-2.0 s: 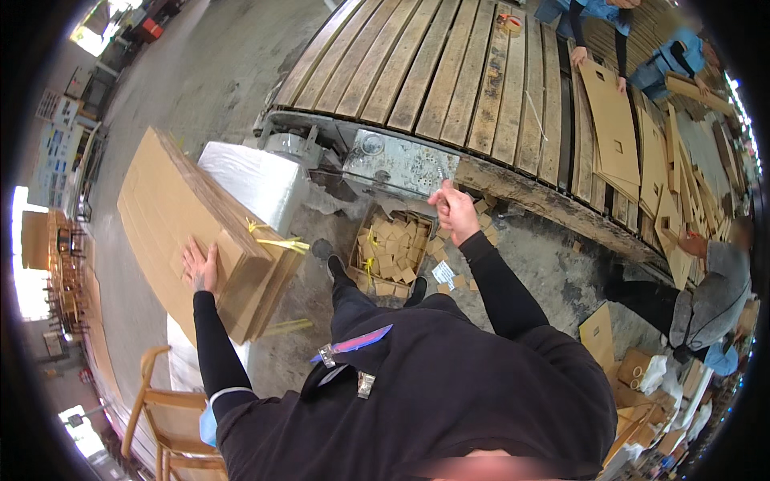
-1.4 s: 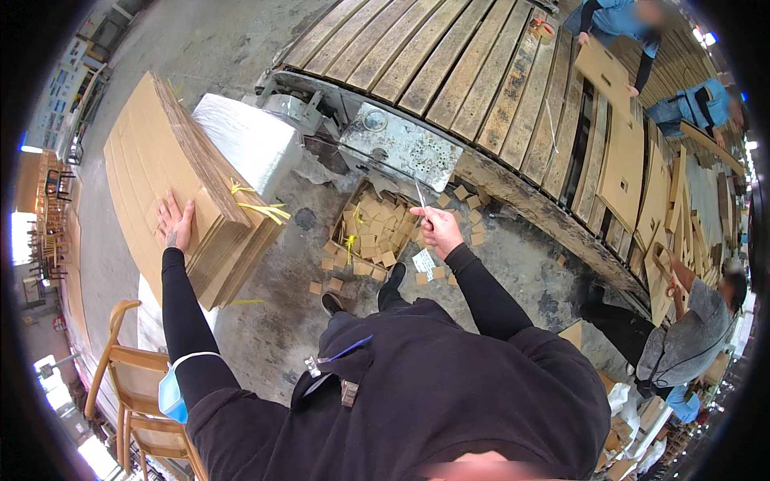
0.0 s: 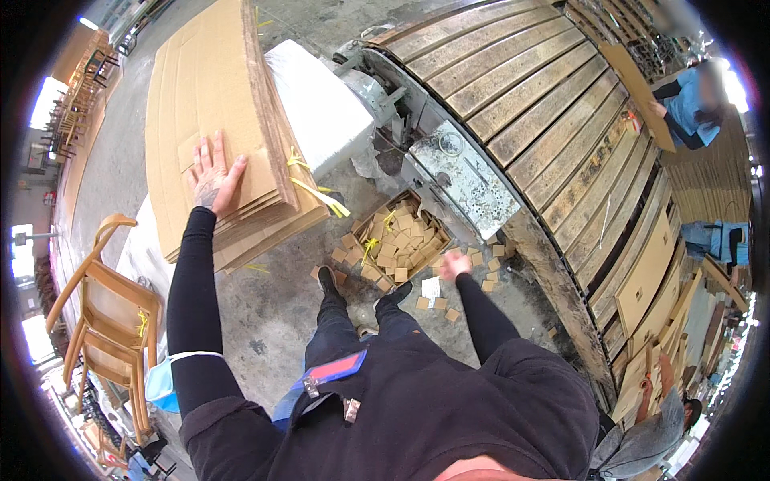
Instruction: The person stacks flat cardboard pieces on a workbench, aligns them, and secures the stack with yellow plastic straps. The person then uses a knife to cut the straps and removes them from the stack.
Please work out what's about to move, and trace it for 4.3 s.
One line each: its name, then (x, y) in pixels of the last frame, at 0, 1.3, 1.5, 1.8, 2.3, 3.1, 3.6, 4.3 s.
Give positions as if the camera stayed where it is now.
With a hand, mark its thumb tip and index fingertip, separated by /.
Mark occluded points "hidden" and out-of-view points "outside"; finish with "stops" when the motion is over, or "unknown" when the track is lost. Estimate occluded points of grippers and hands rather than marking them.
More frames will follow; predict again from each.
bunch of flat cardboard sheets: (211, 120) (193, 129) (198, 142) (239, 168) (286, 168) (155, 113) (203, 112) (234, 134)
left hand: (244, 158)/(217, 132) (171, 202)/(174, 194) (178, 223)/(178, 214) (231, 261)/(240, 254) (297, 268)/(303, 261) (46, 185)/(52, 163) (82, 171)/(91, 154) (90, 147)/(101, 149)
right hand: (444, 249)/(446, 258) (283, 165)/(303, 144) (296, 181)/(309, 161) (386, 186)/(393, 173) (418, 204)/(436, 186) (497, 147)/(547, 103) (421, 106)/(449, 90) (397, 81)/(405, 90)

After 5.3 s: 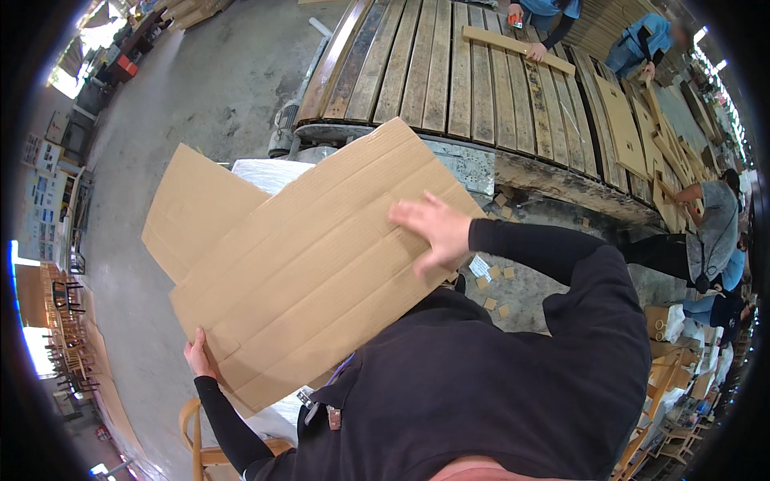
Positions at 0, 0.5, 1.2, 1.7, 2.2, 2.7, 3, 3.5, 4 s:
bunch of flat cardboard sheets: (325, 265) (343, 247) (346, 245) (340, 239) (333, 250) (441, 204) (473, 199) (483, 190) (478, 194)
left hand: (198, 324)/(199, 325) (203, 294)/(191, 295) (386, 234)/(372, 242) (369, 229)/(358, 238) (383, 230)/(376, 234) (301, 259)/(268, 250) (362, 238)/(296, 230) (358, 248)/(298, 237) (360, 252)/(290, 231)
right hand: (417, 266)/(399, 201) (447, 192)/(443, 186) (442, 216)/(439, 204) (436, 216)/(432, 205) (435, 217)/(432, 206) (571, 158)/(562, 153) (594, 158)/(584, 151) (609, 146)/(600, 134) (600, 155)/(590, 144)

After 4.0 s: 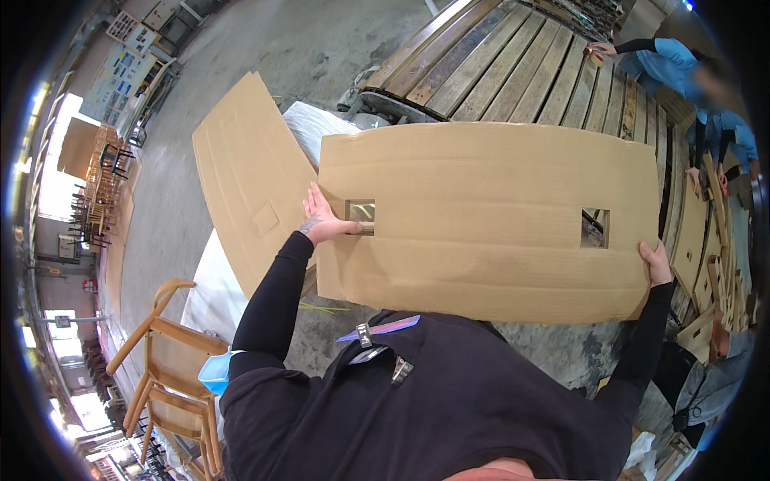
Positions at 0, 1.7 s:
bunch of flat cardboard sheets: (491, 221) (555, 178)
left hand: (361, 226)/(312, 182) (427, 171)/(437, 172)
right hand: (642, 241)/(639, 226) (654, 182)/(667, 170)

